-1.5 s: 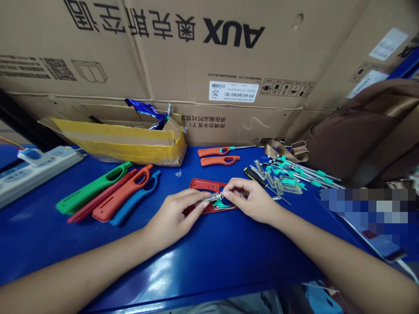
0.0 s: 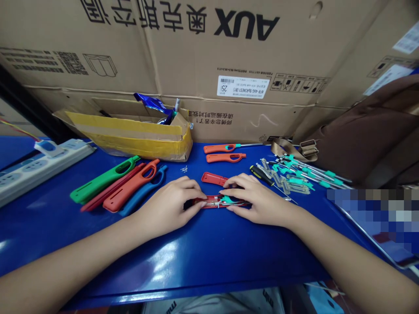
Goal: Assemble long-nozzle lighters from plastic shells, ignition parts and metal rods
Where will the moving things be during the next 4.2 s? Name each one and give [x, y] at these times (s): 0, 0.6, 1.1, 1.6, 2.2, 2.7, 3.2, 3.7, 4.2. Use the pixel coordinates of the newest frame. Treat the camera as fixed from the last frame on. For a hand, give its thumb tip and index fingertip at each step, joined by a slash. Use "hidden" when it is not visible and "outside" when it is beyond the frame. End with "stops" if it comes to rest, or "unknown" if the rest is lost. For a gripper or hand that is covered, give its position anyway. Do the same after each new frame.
red lighter body with teal trigger and metal nozzle: [218, 203] [217, 202] [221, 203] [223, 207] [225, 208] [226, 207] [225, 205] stops
small clear gas tank: [209, 203] [209, 203] [214, 204] [218, 207] [220, 209] [220, 208] [219, 207] [221, 205] [222, 204]
left hand: [206, 202]/[211, 202] [208, 202]/[212, 204] [209, 203]/[213, 204] [214, 212]/[222, 205] [217, 214]/[224, 206] [215, 210]/[225, 205] [212, 209]/[220, 207] [211, 212]/[228, 206] [211, 210]/[228, 206]
right hand: [229, 208]/[219, 197] [230, 219]/[214, 205] [231, 214]/[215, 202] [227, 207]/[226, 203] [228, 211]/[228, 210] [227, 214]/[225, 205] [228, 212]/[227, 202] [230, 201]/[226, 196] [232, 196]/[226, 191]

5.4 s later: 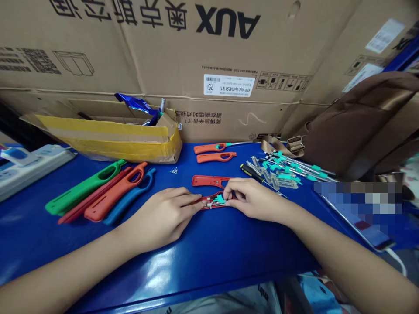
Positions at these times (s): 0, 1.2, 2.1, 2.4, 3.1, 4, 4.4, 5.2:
red lighter cover shell: [211, 181] [211, 181] [211, 181] [211, 181] [212, 181] [215, 197] [212, 201] [211, 201]
left hand: [196, 211]/[210, 204] [196, 211]/[213, 205] [199, 207]/[207, 204] [199, 207]/[207, 205] [201, 212]/[208, 201] [201, 207]/[206, 194] [200, 211]/[205, 200] [200, 211]/[204, 200]
right hand: [227, 202]/[226, 202] [230, 199]/[226, 202] [232, 196]/[229, 197] [223, 218]/[204, 205] [228, 190]/[228, 190] [224, 205]/[215, 193] [222, 211]/[215, 197] [221, 209]/[215, 199]

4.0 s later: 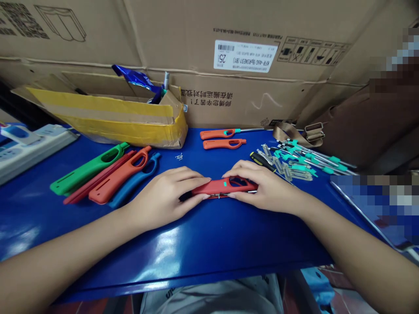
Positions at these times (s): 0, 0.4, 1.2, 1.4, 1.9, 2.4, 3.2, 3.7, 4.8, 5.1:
red lighter body with teal trigger and metal nozzle: [223, 194] [220, 195] [218, 194] [216, 192] [218, 189] [215, 182] [214, 196] [212, 190] stops
red lighter cover shell: [223, 186] [220, 189] [218, 190] [216, 188] [218, 186] [215, 180] [214, 194] [212, 188] [216, 187] [215, 189]
left hand: [207, 195]/[213, 183] [207, 199]/[211, 188] [206, 199]/[210, 188] [204, 196]/[210, 184] [206, 193]/[209, 186] [201, 189]/[204, 182] [210, 206]/[216, 196] [208, 199]/[208, 199] [203, 199]/[206, 185] [202, 195]/[209, 183]
right hand: [232, 195]/[223, 182] [229, 200]/[222, 185] [228, 198]/[222, 188] [231, 196]/[219, 185] [228, 194]/[223, 188] [237, 186]/[235, 184] [228, 201]/[219, 192] [233, 196]/[232, 196] [246, 183]/[252, 183] [243, 187]/[249, 181]

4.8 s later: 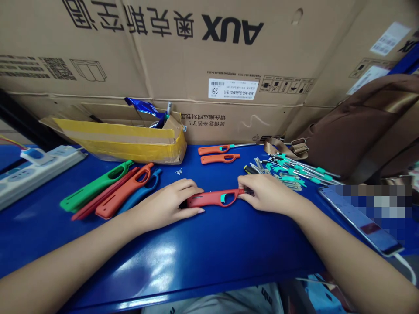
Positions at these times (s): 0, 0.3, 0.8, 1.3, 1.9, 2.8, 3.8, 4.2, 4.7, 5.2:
red lighter body with teal trigger and metal nozzle: [213, 199] [213, 201] [216, 203] [213, 209] [224, 208] stops
red lighter cover shell: [213, 199] [213, 201] [216, 203] [213, 209] [224, 208] stops
black and yellow screwdriver: [251, 171] [251, 171] [251, 159] [187, 179] [226, 152] [224, 168] [221, 170] [216, 173] [208, 174] [179, 194]
tiny silver screw: hidden hidden hidden [169, 176] [197, 180] [201, 198] [199, 200] [199, 200] [199, 205] [192, 213]
left hand: [202, 210]/[204, 197] [201, 207]/[207, 195] [203, 210]/[208, 196] [207, 221]/[210, 209] [205, 200]/[209, 195] [205, 201]/[206, 204] [204, 203]/[207, 205] [204, 203]/[206, 204] [211, 222]/[216, 193] [209, 220]/[217, 202]
right hand: [241, 194]/[246, 194] [238, 198]/[243, 192] [246, 163]/[249, 160] [206, 186]/[200, 173] [247, 145]/[243, 146] [240, 154]/[238, 159] [245, 158]/[240, 158] [243, 163]/[240, 160] [253, 153]/[248, 150] [226, 175]/[228, 170]

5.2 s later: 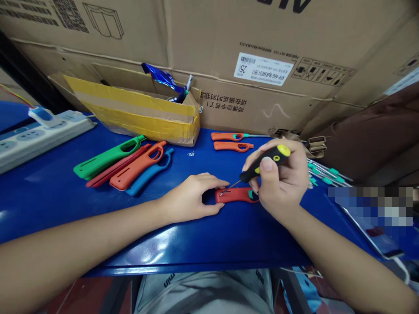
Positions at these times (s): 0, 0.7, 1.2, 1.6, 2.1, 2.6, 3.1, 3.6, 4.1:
black and yellow screwdriver: [263, 163] [258, 166] [258, 168] [258, 170] [250, 164] [248, 164] [249, 161] [254, 169] [259, 178]
right hand: [262, 158]/[263, 155] [258, 164]/[259, 159] [254, 167]/[256, 159] [254, 170]/[257, 160] [243, 175]/[241, 146] [234, 174]/[240, 143] [243, 172]/[242, 137] [253, 173]/[246, 146] [255, 180]/[247, 154]

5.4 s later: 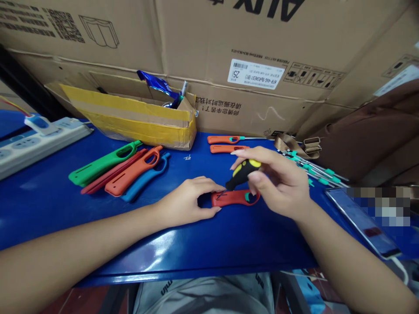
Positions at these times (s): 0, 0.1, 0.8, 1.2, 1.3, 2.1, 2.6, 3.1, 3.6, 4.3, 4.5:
right hand: [249, 176]/[236, 154] [243, 178]/[235, 157] [240, 180]/[235, 153] [238, 179]/[235, 148] [246, 168]/[232, 143] [235, 178]/[235, 160] [242, 177]/[229, 155] [238, 181]/[227, 157] [239, 187]/[233, 166] [239, 189]/[226, 168] [234, 192]/[224, 171]

